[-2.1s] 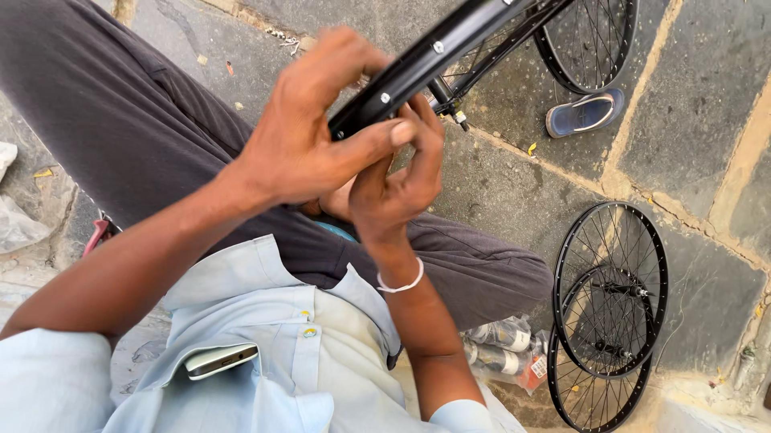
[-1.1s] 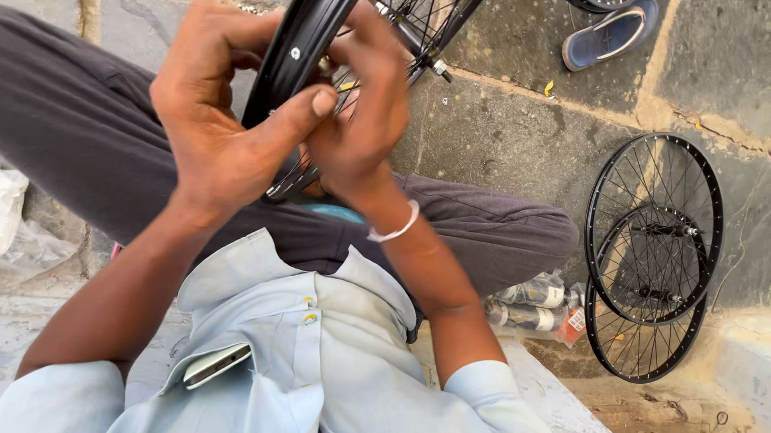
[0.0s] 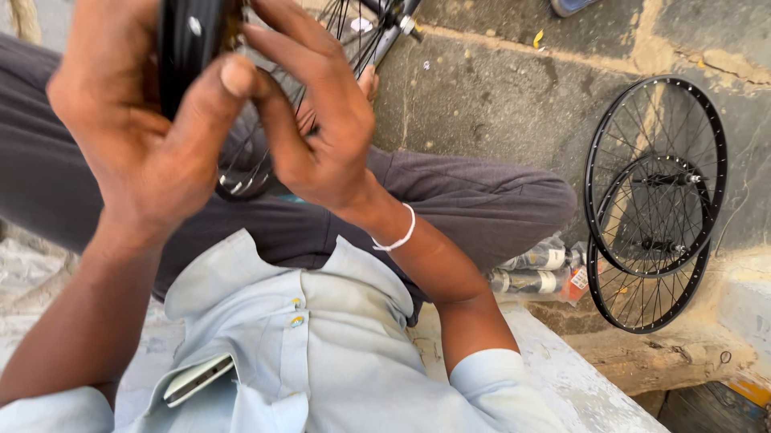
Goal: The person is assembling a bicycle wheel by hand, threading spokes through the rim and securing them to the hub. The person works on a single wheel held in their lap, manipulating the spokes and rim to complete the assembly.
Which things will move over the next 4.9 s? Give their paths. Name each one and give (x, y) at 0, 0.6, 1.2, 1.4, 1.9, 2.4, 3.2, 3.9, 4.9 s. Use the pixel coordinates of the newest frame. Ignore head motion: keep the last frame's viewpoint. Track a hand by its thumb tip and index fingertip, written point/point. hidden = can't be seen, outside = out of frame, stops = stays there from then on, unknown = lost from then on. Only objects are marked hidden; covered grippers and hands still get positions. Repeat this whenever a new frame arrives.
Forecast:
black spoked bicycle wheel: (307, 48) (311, 20) (298, 80) (298, 80) (280, 88) (272, 94) (335, 57) (309, 41) (288, 37)
small metal spoke wrench: (239, 30) (239, 47) (240, 63) (252, 60) hidden hidden hidden (312, 76) hidden
left hand: (233, 78)/(197, 36) (268, 92)/(223, 38) (246, 95)/(217, 51) (247, 102)/(221, 53) (227, 103)/(214, 73) (202, 85)/(215, 103) (287, 131)/(245, 74) (288, 122)/(238, 71) (272, 140)/(227, 34)
right hand: (272, 75)/(272, 31) (376, 113)/(377, 108) (306, 154)/(316, 140) (312, 162)/(321, 149) (359, 255)/(340, 210) (365, 220)/(383, 169) (292, 132)/(293, 49) (269, 59)/(288, 22) (262, 123)/(287, 66)

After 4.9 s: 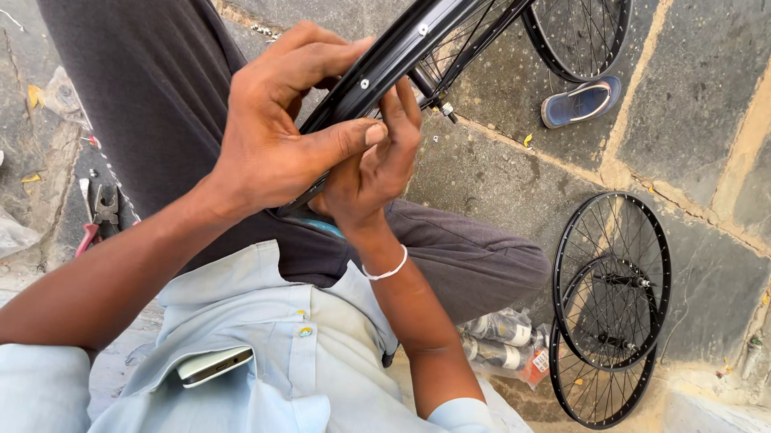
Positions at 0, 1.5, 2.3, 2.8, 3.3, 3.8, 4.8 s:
black spoked bicycle wheel: (404, 66) (424, 68) (429, 67) (431, 70) (428, 80) (432, 84) (416, 72)
left hand: (370, 137)/(364, 53) (353, 132)/(328, 75) (351, 130)/(329, 83) (380, 116)/(369, 72) (377, 151)/(377, 95) (382, 142)/(382, 91) (381, 141)/(376, 91)
right hand: (355, 125)/(386, 87) (358, 90)/(354, 59) (353, 108)/(368, 62) (359, 100)/(386, 89) (376, 138)/(409, 90) (375, 132)/(408, 78) (347, 139)/(383, 113)

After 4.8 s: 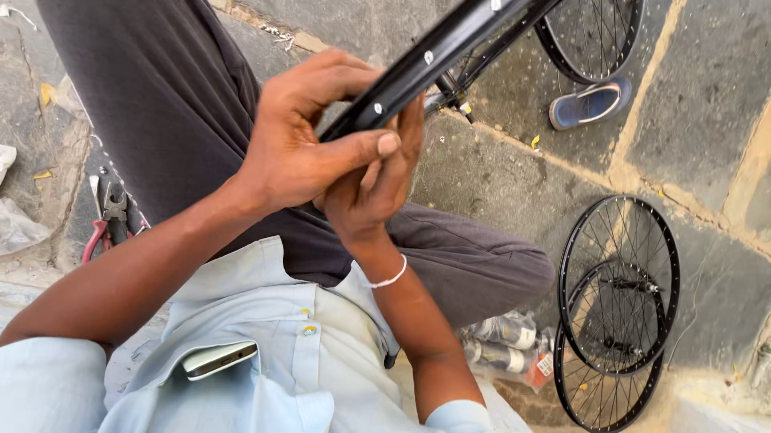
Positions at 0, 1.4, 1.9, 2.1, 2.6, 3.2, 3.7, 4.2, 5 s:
black spoked bicycle wheel: (428, 70) (446, 75) (430, 70) (432, 72) (422, 74) (427, 77) (420, 71) (431, 64) (419, 68)
left hand: (391, 140)/(386, 89) (407, 127)/(407, 72) (389, 136)/(369, 79) (390, 138)/(388, 88) (384, 119)/(380, 64) (391, 132)/(384, 83) (385, 130)/(377, 75) (387, 139)/(383, 61) (380, 126)/(353, 64)
right hand: (357, 137)/(394, 111) (403, 102)/(427, 74) (365, 103)/(398, 83) (379, 125)/(405, 90) (367, 105)/(389, 72) (386, 114)/(421, 75) (374, 109)/(394, 76) (352, 126)/(396, 102) (389, 128)/(406, 83)

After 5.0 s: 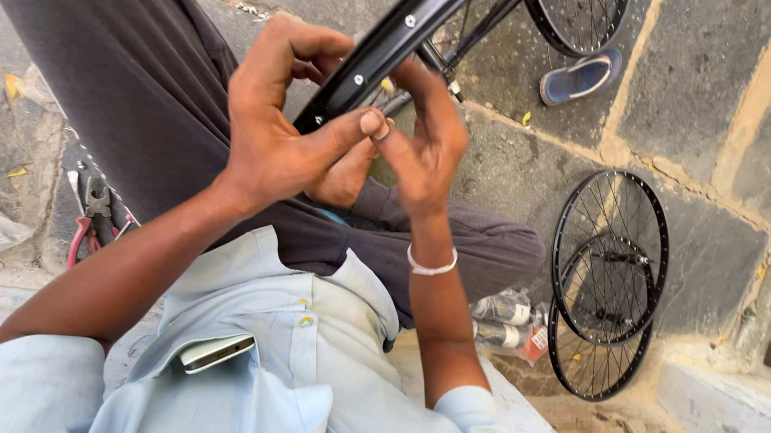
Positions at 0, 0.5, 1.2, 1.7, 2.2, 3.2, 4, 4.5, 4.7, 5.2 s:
black spoked bicycle wheel: (410, 58) (416, 57) (408, 66) (420, 43) (420, 53) (422, 51) (416, 50) (429, 55) stops
small metal spoke wrench: hidden hidden (384, 104) (398, 94) (398, 95) (396, 96) hidden hidden hidden (385, 89)
left hand: (370, 118)/(340, 55) (376, 132)/(355, 90) (378, 128)/(342, 62) (384, 124)/(356, 81) (385, 136)/(380, 68) (390, 122)/(363, 57) (398, 71)/(395, 10) (373, 107)/(347, 48) (380, 101)/(360, 46) (388, 103)/(365, 44)
right hand: (380, 121)/(396, 74) (365, 114)/(376, 68) (388, 127)/(363, 88) (397, 121)/(380, 51) (357, 141)/(399, 98) (403, 101)/(411, 70) (378, 87)/(380, 68) (366, 111)/(368, 43) (368, 98)/(393, 46) (364, 67)/(404, 58)

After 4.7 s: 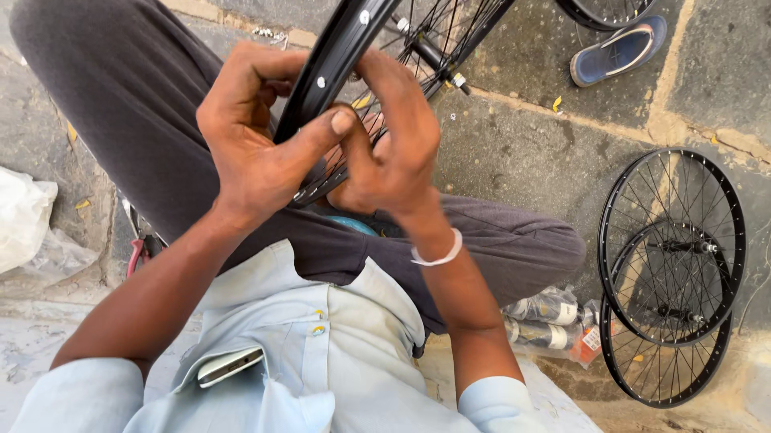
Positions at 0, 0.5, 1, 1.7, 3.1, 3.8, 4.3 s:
black spoked bicycle wheel: (398, 58) (392, 59) (372, 61) (383, 58) (386, 52) (392, 45) (397, 50)
small metal spoke wrench: hidden (352, 102) (371, 108) hidden hidden (404, 51) (381, 109)
left hand: (346, 116)/(317, 65) (353, 117)/(320, 62) (359, 122)/(332, 70) (364, 132)/(341, 60) (369, 139)/(340, 79) (365, 96)/(352, 42) (354, 140)/(322, 63)
right hand: (341, 113)/(353, 58) (330, 83)/(363, 69) (337, 102)/(369, 67) (344, 107)/(361, 63) (365, 110)/(371, 64) (393, 86)/(425, 54) (343, 110)/(381, 69)

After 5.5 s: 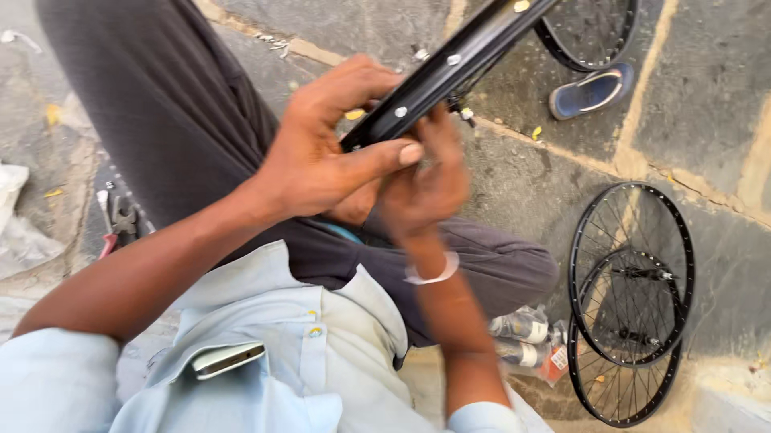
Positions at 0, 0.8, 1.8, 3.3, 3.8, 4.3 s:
black spoked bicycle wheel: (443, 75) (437, 61) (439, 69) (432, 80) (422, 64) (435, 68)
left hand: (409, 157)/(413, 98) (419, 130)/(399, 89) (393, 134)/(371, 84) (394, 140)/(385, 83) (395, 122)/(372, 59) (401, 138)/(379, 98)
right hand: (398, 125)/(427, 100) (408, 116)/(422, 73) (389, 127)/(391, 69) (367, 141)/(403, 109) (363, 102)/(406, 85) (399, 118)/(408, 80)

